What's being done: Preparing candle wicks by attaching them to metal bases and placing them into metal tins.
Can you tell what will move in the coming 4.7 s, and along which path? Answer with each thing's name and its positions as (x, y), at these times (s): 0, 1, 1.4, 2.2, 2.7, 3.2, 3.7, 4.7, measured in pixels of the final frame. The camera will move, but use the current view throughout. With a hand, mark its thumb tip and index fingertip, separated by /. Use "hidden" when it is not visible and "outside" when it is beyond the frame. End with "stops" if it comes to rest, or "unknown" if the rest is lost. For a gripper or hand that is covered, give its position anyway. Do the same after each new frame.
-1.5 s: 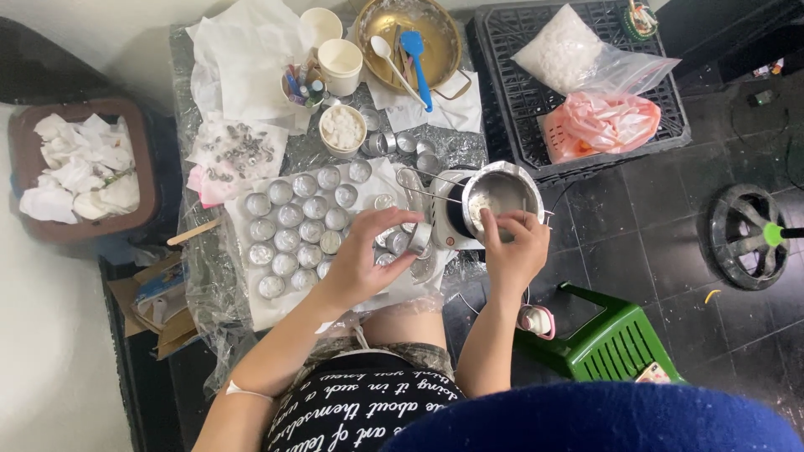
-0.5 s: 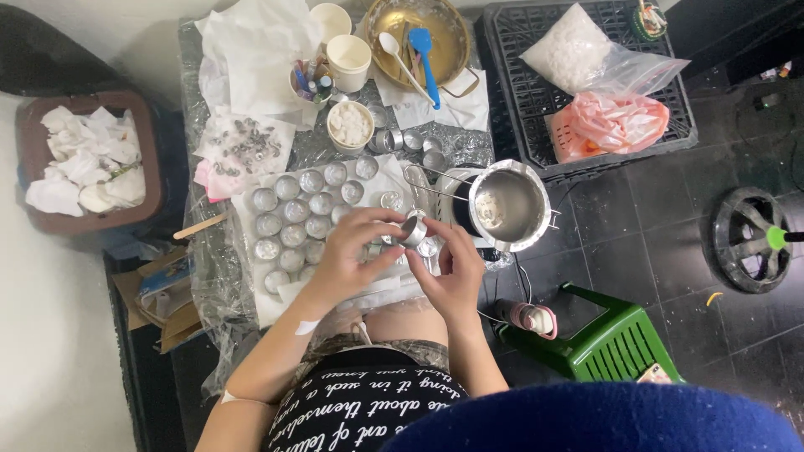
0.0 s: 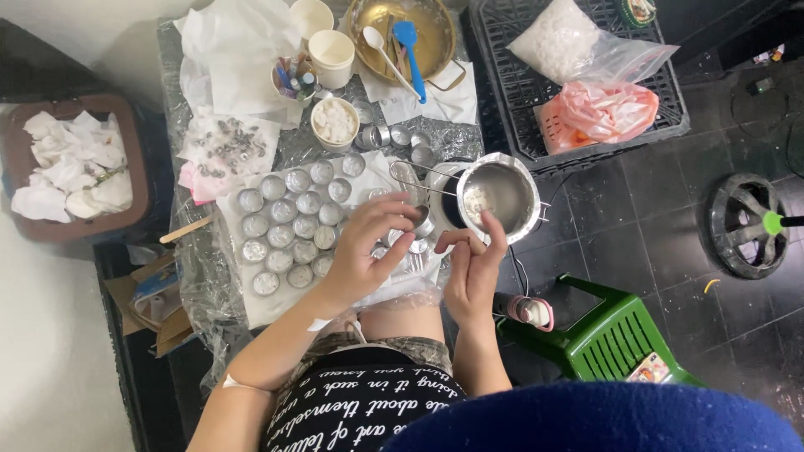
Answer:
small round metal tin: (420, 221) (456, 219) (471, 240) (492, 210) (492, 209) (490, 206) (490, 203) (499, 221)
left hand: (412, 236)/(409, 231) (458, 239)/(460, 228) (470, 257)/(470, 251) (481, 226)/(480, 221) (482, 222)/(480, 216) (482, 220)/(478, 212) (483, 221)/(484, 206) (495, 241)/(490, 239)
right hand: (462, 243)/(480, 217) (474, 239)/(477, 236) (479, 235)/(482, 230) (515, 217)/(519, 187) (526, 222)/(523, 210) (514, 210)/(523, 214) (520, 228)/(533, 219) (514, 237)/(521, 222)

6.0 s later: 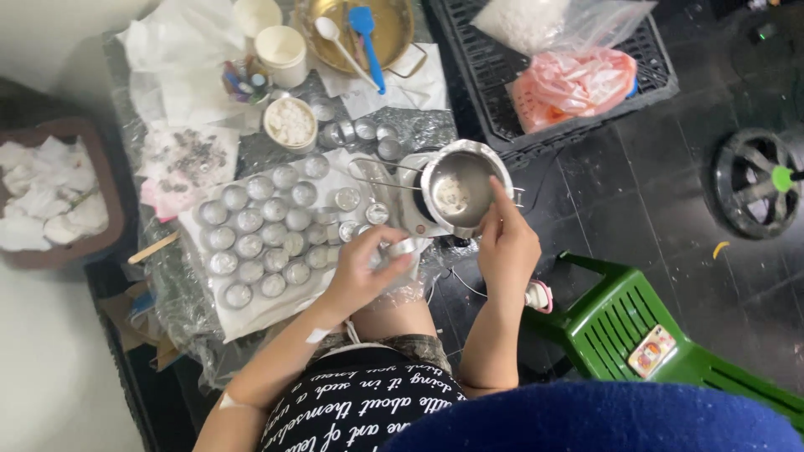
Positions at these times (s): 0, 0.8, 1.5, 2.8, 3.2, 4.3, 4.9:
small round metal tin: (400, 247) (326, 240) (313, 264) stops
small round metal tin: hidden hidden (350, 218) (411, 214) (425, 204) (444, 223) (446, 227)
left hand: (410, 257)/(404, 241) (349, 230)/(340, 217) (322, 274)/(317, 265) (394, 225)/(401, 212) (412, 221)/(416, 208) (433, 241)/(433, 229) (438, 248)/(433, 236)
right hand: (494, 208)/(494, 182) (349, 254)/(360, 213) (350, 229)/(355, 204) (437, 238)/(442, 231) (442, 234)/(449, 228) (467, 229)/(473, 228) (480, 223)/(477, 211)

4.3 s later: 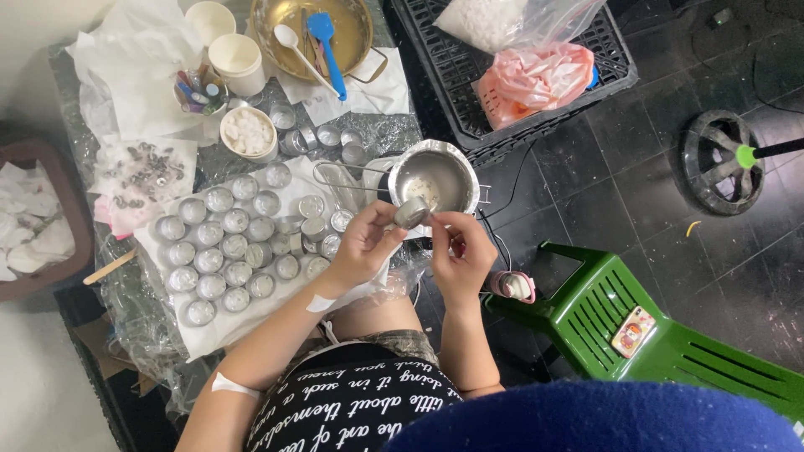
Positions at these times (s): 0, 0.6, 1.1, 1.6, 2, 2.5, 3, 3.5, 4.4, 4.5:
small round metal tin: (412, 213) (413, 218) (414, 217) (418, 221) (378, 219) (242, 256) hidden hidden hidden hidden
small round metal tin: (278, 176) (278, 176) (278, 176) (278, 176) (278, 176) (278, 176) (278, 176) (267, 169) (258, 180) (267, 186)
left hand: (404, 233)/(402, 221) (408, 239)/(401, 227) (410, 240)/(406, 227) (419, 245)/(398, 242) (382, 234)/(368, 236) (251, 253)/(236, 242) (287, 216)/(280, 209) (271, 184)/(272, 169) (278, 200)/(260, 200) (273, 199)/(262, 184)
right hand: (434, 218)/(439, 216) (448, 212)/(444, 200) (424, 230)/(433, 208) (445, 218)/(452, 218) (450, 193)/(455, 173) (415, 188)/(414, 175) (407, 192)/(406, 182) (411, 198)/(411, 185) (392, 214)/(389, 203) (398, 216)/(389, 205)

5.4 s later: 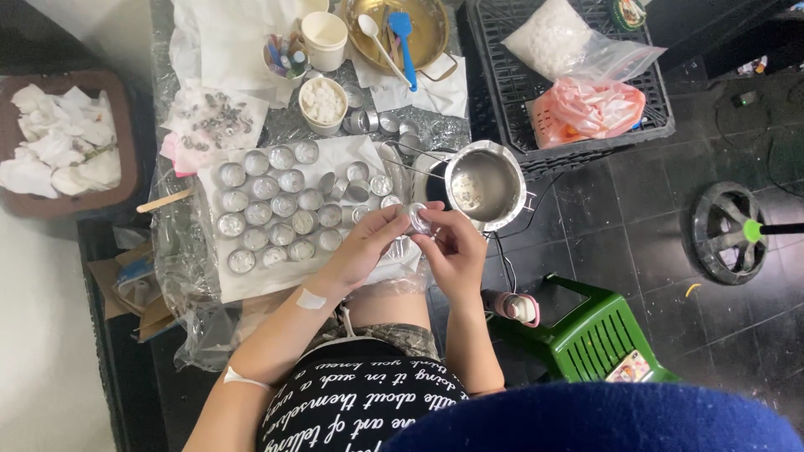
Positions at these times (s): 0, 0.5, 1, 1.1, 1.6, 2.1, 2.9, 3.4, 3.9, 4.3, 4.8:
small round metal tin: (421, 218) (426, 214) (441, 223) (443, 227) (448, 220) (454, 210) (464, 215) (470, 219) (472, 219) (468, 218) (472, 208)
left hand: (404, 219)/(425, 219) (416, 225)/(437, 210) (423, 231)/(448, 213) (424, 235)/(450, 223) (435, 232)/(431, 237) (438, 218)/(452, 210) (451, 224)/(464, 211) (459, 238)/(478, 206) (457, 236)/(468, 224) (474, 235)/(471, 222) (468, 223)/(477, 213)
right hand: (414, 235)/(426, 214) (440, 232)/(439, 217) (501, 212)/(484, 191) (502, 210)/(490, 193) (499, 217)/(509, 202) (479, 231)/(485, 227) (486, 226)/(491, 222) (481, 233)/(487, 231) (484, 228)/(494, 222) (476, 226)/(482, 217) (481, 225)/(483, 220)

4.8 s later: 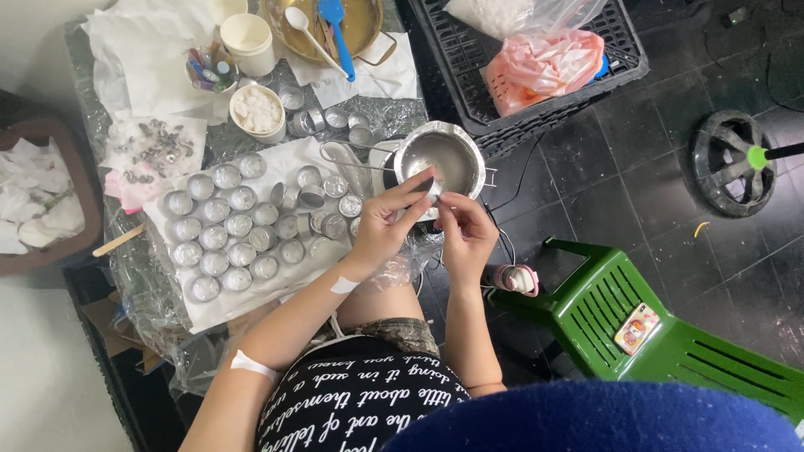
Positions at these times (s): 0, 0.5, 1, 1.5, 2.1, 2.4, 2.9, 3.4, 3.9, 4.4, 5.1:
small round metal tin: (428, 190) (447, 183) (449, 180) (448, 178) (446, 176) (446, 174) (447, 173) (260, 177) (249, 178) (239, 179) (239, 179)
small round metal tin: hidden hidden hidden hidden hidden hidden hidden hidden hidden (273, 232) (308, 229)
left hand: (426, 207)/(434, 194) (440, 198)/(450, 188) (443, 197)/(451, 187) (438, 196)/(451, 183) (437, 193)/(449, 184) (436, 190)/(448, 183) (437, 188)/(450, 179) (279, 163)/(267, 168) (288, 184)/(276, 172) (283, 248)/(270, 216) (276, 221)/(324, 210)
right hand: (444, 205)/(444, 199) (462, 196)/(462, 189) (459, 199)/(457, 196) (458, 199)/(455, 195) (458, 197)/(455, 193) (456, 196)/(455, 193) (449, 197)/(450, 189) (444, 174)/(467, 180) (446, 190)/(450, 179) (461, 200)/(458, 186) (419, 220)/(410, 208)

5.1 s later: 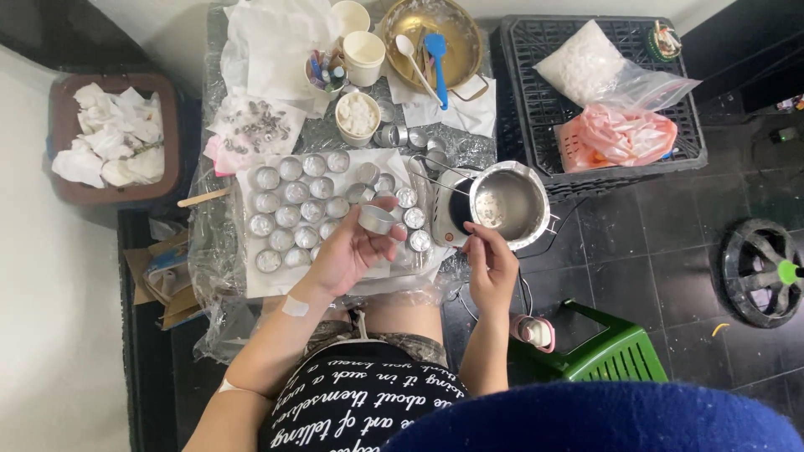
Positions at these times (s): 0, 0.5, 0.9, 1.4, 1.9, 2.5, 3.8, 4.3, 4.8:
small round metal tin: (376, 220) (391, 224) (397, 221) (481, 196) (400, 207) hidden hidden hidden hidden
small round metal tin: hidden hidden hidden hidden (340, 240) (366, 224) (394, 223) (395, 224) (402, 229)
left hand: (351, 205)/(394, 206) (368, 214)/(408, 234) (374, 214)/(413, 214) (362, 212)/(383, 223) (351, 251)/(339, 237) (356, 240)/(362, 231) (388, 242)/(385, 232) (394, 245)/(393, 234) (385, 238)/(390, 233)
right hand: (474, 239)/(469, 226) (447, 243)/(442, 233) (423, 238)/(428, 216) (464, 201)/(490, 185) (391, 222)/(403, 190) (411, 232)/(409, 212) (520, 213)/(525, 206) (432, 247)/(429, 236) (417, 250)/(415, 244)

